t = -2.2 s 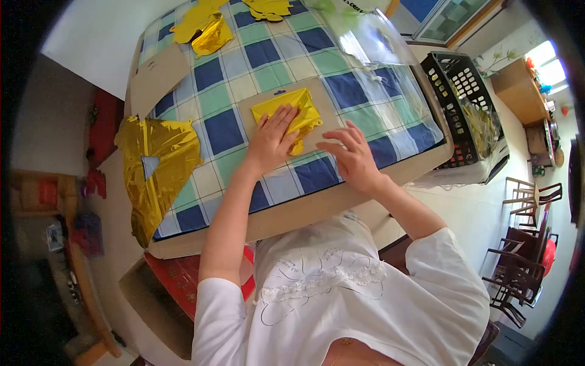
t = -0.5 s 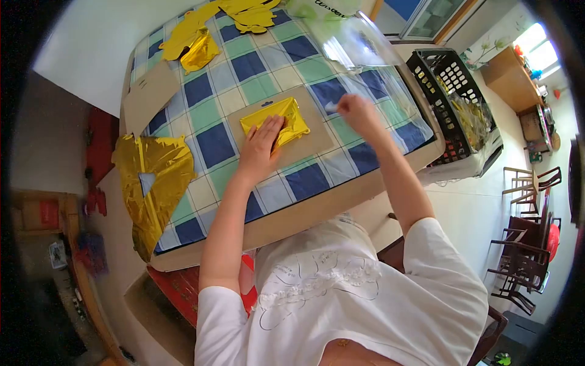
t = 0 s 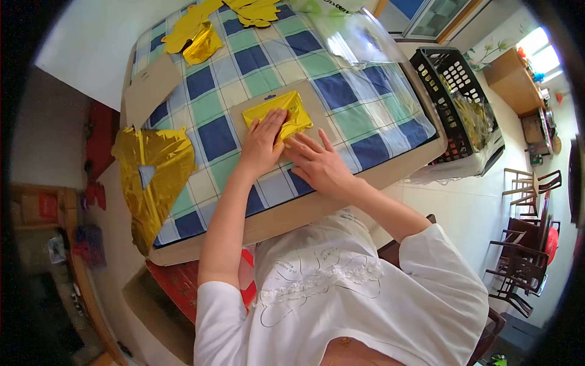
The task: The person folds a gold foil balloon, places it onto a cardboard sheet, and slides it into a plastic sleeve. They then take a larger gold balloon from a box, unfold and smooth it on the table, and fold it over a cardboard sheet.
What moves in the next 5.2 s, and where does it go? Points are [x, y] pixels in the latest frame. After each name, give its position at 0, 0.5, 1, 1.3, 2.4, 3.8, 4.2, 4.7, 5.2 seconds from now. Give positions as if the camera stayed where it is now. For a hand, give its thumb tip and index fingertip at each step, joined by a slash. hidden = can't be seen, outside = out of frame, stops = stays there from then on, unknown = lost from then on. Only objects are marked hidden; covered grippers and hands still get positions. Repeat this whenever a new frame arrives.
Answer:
left hand: [281, 140]/[284, 111] [279, 140]/[284, 110] [281, 141]/[286, 110] [292, 140]/[294, 119] [237, 121]/[225, 106] [286, 125]/[265, 101] stops
right hand: [295, 171]/[286, 152] [314, 137]/[306, 120] [307, 133]/[296, 122] [343, 122]/[327, 111] [289, 110]/[278, 94] [289, 106]/[293, 82] [356, 49]/[364, 48] [380, 70]/[385, 61] [359, 55]/[363, 39]

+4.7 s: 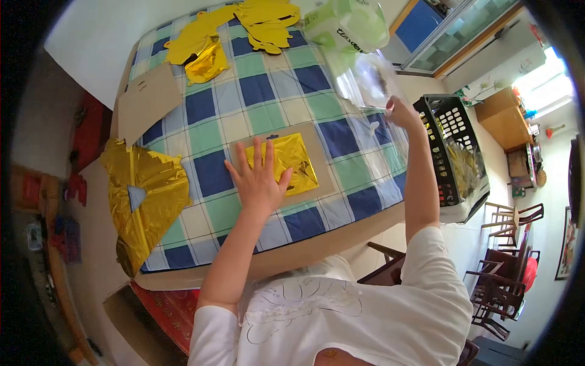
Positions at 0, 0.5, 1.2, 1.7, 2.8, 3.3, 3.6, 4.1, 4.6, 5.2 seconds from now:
small folded gold foil balloon: [282, 166] [282, 166] [282, 166] [281, 167] [289, 168] [341, 180] [328, 170] [283, 181] [287, 189] [287, 191]
brown cardboard backing sheet: [282, 166] [282, 166] [282, 166] [282, 166] [287, 168] [341, 182] [329, 173] [286, 181] [288, 187] [284, 191]
clear plastic sleeve with printed warning: hidden hidden [363, 72] [335, 95] [258, 115] [250, 121] [251, 114] [252, 134] stops
right hand: [383, 117]/[389, 108] [365, 99]/[372, 82] [367, 97]/[366, 91] [337, 105]/[332, 101] [306, 154]/[312, 138] [361, 172]/[363, 157] [349, 161]/[352, 146] [300, 168]/[309, 150] [322, 167]/[324, 148] [318, 162]/[317, 152]

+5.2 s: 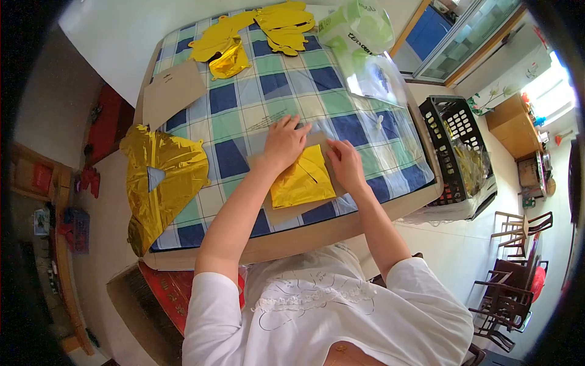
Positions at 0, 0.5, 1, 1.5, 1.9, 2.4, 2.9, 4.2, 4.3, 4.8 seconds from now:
small folded gold foil balloon: [301, 178] [293, 168] [288, 158] [284, 150] [279, 146] [275, 140] [270, 132] [281, 133] [283, 135] [279, 130]
brown cardboard backing sheet: [298, 177] [292, 169] [289, 165] [281, 155] [276, 150] [269, 143] [265, 140] [272, 146] [272, 147] [271, 136]
clear plastic sleeve with printed warning: [271, 124] [276, 118] [271, 129] [272, 126] [276, 123] [274, 120] [263, 115] [267, 119] [270, 122] [272, 123]
left hand: [304, 135]/[308, 126] [268, 130]/[271, 116] [281, 214]/[281, 200] [256, 203]/[251, 194] [250, 158]/[242, 151] [260, 141]/[265, 138] [274, 131]/[269, 123] [263, 147]/[263, 142] [261, 152]/[261, 150] [277, 144]/[279, 138]
right hand: [330, 151]/[330, 142] [312, 186]/[300, 174] [317, 201]/[308, 190] [312, 181]/[309, 177] [303, 177]/[303, 171] [301, 166]/[301, 162] [297, 165]/[294, 163] [307, 161]/[303, 159] [310, 163]/[306, 161] [301, 166]/[300, 164]

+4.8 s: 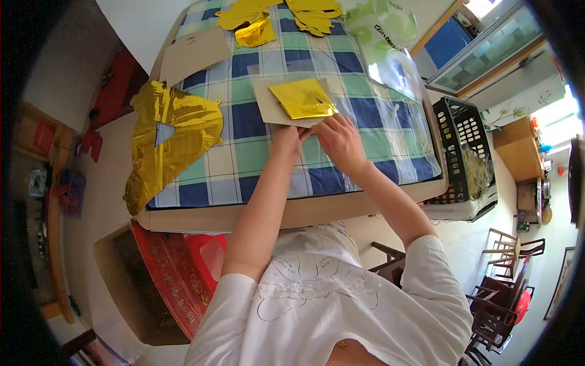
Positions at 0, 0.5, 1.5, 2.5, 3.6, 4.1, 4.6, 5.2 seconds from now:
small folded gold foil balloon: [302, 98] [306, 97] [309, 106] [308, 110] [309, 121] stops
brown cardboard backing sheet: [292, 102] [298, 98] [301, 106] [301, 107] [302, 120] stops
clear plastic sleeve with printed warning: [294, 91] [301, 99] [305, 107] [306, 108] [308, 121] stops
left hand: [296, 112]/[298, 107] [308, 126]/[315, 124] [301, 135]/[301, 126] [307, 129]/[307, 106] [322, 132]/[322, 110] [326, 134]/[326, 112] [325, 132]/[324, 114] [329, 125]/[329, 107]
right hand: [319, 135]/[319, 131] [320, 128]/[320, 124] [325, 152]/[317, 136] [327, 148]/[317, 132] [413, 129]/[417, 133] [356, 150]/[360, 150] [353, 144]/[356, 146] [355, 148]/[355, 145]

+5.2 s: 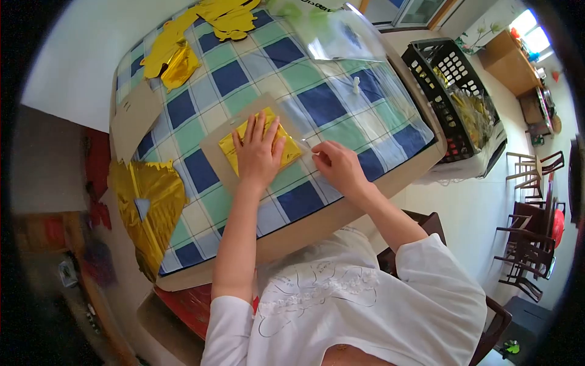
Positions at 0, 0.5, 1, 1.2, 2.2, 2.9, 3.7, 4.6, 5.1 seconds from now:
right hand: [317, 157]/[317, 151] [316, 159]/[316, 154] [313, 158]/[308, 153] [317, 164]/[307, 157] [313, 159]/[312, 150] [313, 148]/[295, 140] [314, 154]/[296, 147] [281, 119]/[269, 112] [290, 132]/[291, 113]

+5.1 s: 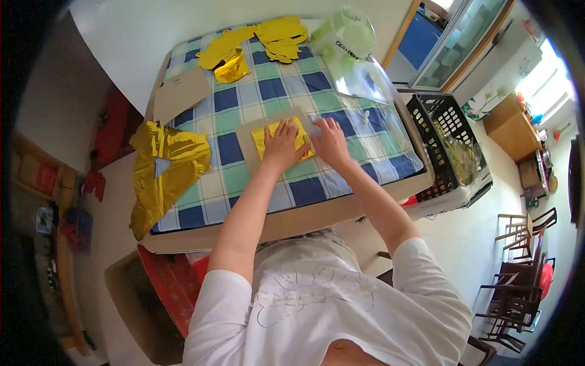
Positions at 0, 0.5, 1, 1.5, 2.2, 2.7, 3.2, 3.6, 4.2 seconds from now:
thin adhesive liner strip: hidden hidden hidden [325, 148] [322, 147] [233, 155] hidden hidden hidden
left hand: [307, 146]/[294, 126] [309, 145]/[295, 127] [301, 135]/[298, 123] [318, 166]/[315, 165] [318, 166]/[317, 165] [203, 150]/[207, 152] [116, 211]/[113, 215] [215, 193]/[209, 179] [255, 178]/[252, 176]
right hand: [311, 137]/[315, 123] [319, 142]/[323, 136] [324, 146]/[329, 145] [321, 156]/[325, 143] [321, 159]/[323, 144] [323, 157]/[319, 159] [328, 162]/[321, 161] [327, 171]/[320, 165] [321, 161]/[323, 159]

